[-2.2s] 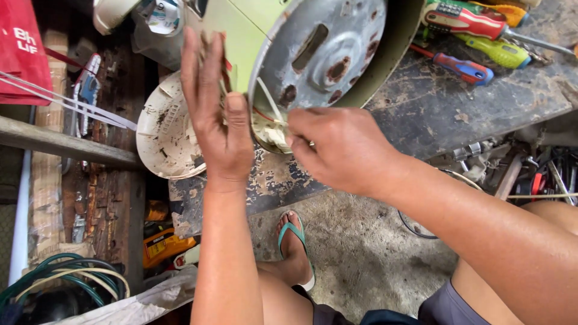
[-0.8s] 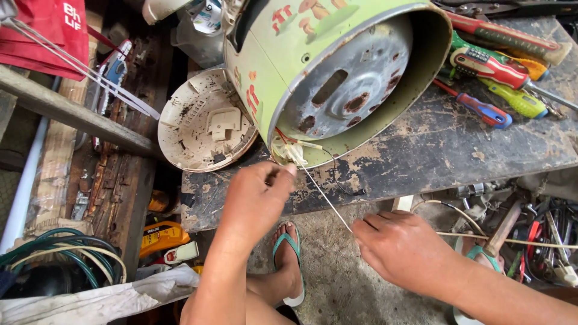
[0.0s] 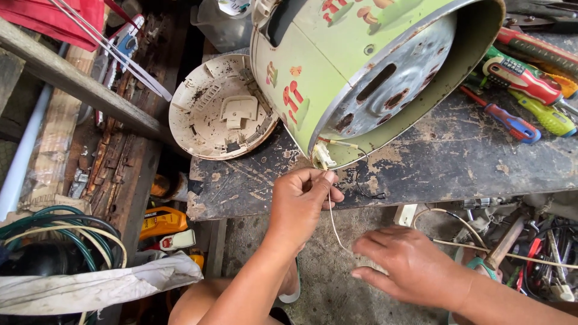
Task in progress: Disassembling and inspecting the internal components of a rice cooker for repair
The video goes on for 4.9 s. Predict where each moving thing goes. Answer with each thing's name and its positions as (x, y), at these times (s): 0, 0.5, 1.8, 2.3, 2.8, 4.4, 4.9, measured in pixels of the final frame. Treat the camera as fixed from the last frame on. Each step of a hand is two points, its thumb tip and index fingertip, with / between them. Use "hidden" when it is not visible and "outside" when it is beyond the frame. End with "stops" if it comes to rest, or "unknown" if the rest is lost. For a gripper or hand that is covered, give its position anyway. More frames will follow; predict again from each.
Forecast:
white sleeved wire: (331, 212) (329, 202) (331, 208) (321, 209) (312, 151) (288, 133) (289, 152)
large metal snips: (544, 22) (544, 22) (544, 22) (544, 22) hidden hidden (449, 196)
left hand: (333, 175)/(339, 180) (328, 178)/(334, 181) (330, 172)/(346, 176) (326, 173)/(343, 173) (308, 155)/(327, 152) (291, 147)/(307, 143) (290, 154)/(298, 168)
right hand: (352, 270)/(363, 253) (380, 207)/(381, 195) (473, 151)/(461, 154) (567, 70)/outside (513, 47)/(515, 42) unknown

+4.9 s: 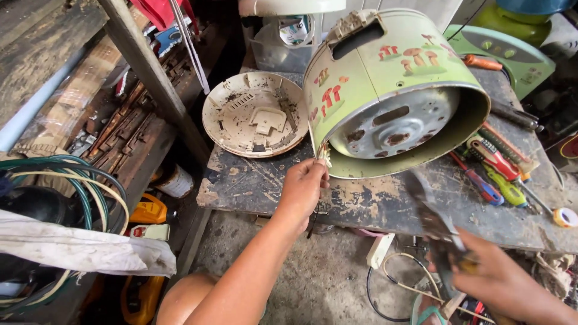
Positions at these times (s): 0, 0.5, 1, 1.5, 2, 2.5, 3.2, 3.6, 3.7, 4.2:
white sleeved wire: (323, 162) (323, 161) (325, 163) (329, 165) (341, 174) (377, 193) (415, 197) (424, 210) (428, 197) (418, 199)
large metal snips: (440, 230) (380, 193) (375, 195) (375, 199) (429, 211) (517, 148) (532, 150) stops
left hand: (323, 164)/(329, 177) (324, 165)/(326, 179) (325, 169)/(325, 181) (323, 176)/(322, 188) (335, 183)/(337, 199) (369, 192)/(381, 212) (407, 205)/(412, 218) (415, 217)/(425, 227) (409, 209)/(421, 218) (422, 214)/(431, 202)
right hand: (445, 271)/(431, 247) (385, 218)/(380, 186) (380, 215)/(374, 186) (388, 222)/(370, 201) (455, 240)/(428, 199) (500, 170)/(543, 146) (431, 221)/(425, 193) (449, 214)/(437, 203) (460, 204)/(455, 190) (434, 208)/(429, 207)

